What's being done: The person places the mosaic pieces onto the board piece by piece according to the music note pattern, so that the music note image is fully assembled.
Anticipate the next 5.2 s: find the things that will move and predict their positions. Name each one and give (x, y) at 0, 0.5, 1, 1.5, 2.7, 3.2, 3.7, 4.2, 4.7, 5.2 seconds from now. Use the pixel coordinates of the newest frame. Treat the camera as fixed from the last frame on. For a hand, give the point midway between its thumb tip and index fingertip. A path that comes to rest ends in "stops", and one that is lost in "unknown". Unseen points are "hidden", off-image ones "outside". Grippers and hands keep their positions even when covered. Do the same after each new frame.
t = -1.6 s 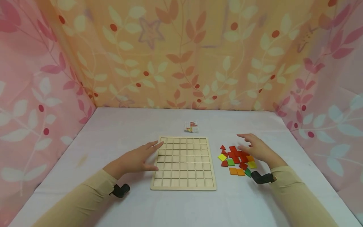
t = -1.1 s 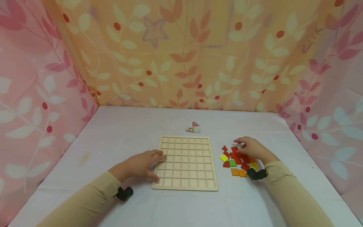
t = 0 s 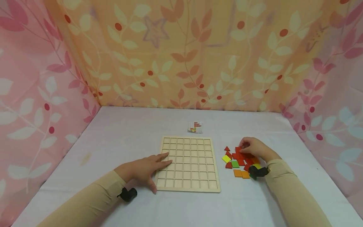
red square tile: (238, 150) (238, 150) (231, 144) (210, 138) (189, 140) stops
right hand: (239, 150) (238, 150) (232, 143) (210, 138) (189, 138) (188, 140) (189, 139) (203, 137) (221, 143) (225, 149)

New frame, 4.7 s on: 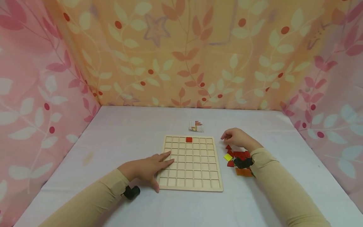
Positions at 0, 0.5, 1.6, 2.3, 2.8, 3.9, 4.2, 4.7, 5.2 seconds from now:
red triangle tile: (228, 148) (228, 148) (226, 143) (203, 137) (196, 139) stops
right hand: (222, 142) (227, 148) (227, 145) (203, 137) (196, 138) (194, 141) (196, 140) (209, 139) (228, 145)

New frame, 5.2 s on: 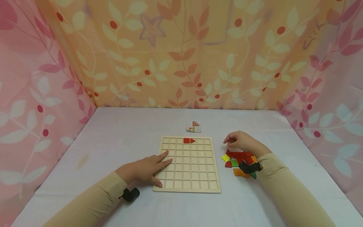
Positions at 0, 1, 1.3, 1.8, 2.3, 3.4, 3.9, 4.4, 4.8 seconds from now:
red square tile: (235, 154) (235, 154) (236, 156) (236, 156) (227, 148) (189, 144) (187, 146) stops
right hand: (225, 146) (234, 156) (235, 157) (235, 156) (227, 147) (189, 143) (187, 144) (187, 145) (189, 143)

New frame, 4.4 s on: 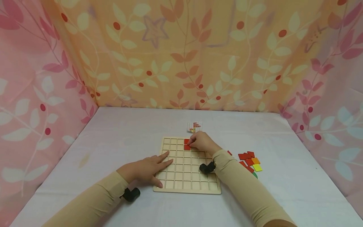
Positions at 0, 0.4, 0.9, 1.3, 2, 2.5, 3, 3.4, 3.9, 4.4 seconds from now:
red square tile: (242, 156) (242, 156) (242, 156) (242, 156) (243, 157) (243, 156) (238, 154) (220, 148) (200, 145) (194, 147)
right hand: (188, 146) (190, 144) (212, 144) (227, 149) (242, 157) (242, 158) (237, 153) (220, 147) (200, 144) (194, 145)

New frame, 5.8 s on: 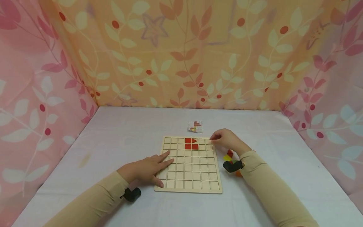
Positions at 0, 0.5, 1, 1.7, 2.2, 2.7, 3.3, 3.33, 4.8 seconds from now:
red triangle tile: (230, 152) (230, 152) (230, 152) (231, 150) (232, 150) (229, 148) (209, 145) (208, 145) (201, 147)
right hand: (211, 142) (226, 149) (230, 154) (231, 152) (233, 153) (229, 150) (210, 145) (209, 145) (201, 148)

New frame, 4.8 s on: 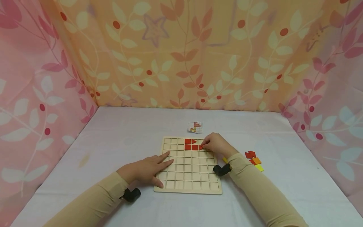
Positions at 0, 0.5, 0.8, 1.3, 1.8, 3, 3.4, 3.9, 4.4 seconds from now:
red quarter-circle tile: (252, 154) (252, 154) (252, 154) (252, 154) (252, 154) (252, 154) (249, 152) (237, 148) (224, 149)
right hand: (201, 148) (203, 147) (215, 144) (236, 147) (251, 154) (252, 156) (250, 155) (237, 147) (224, 148)

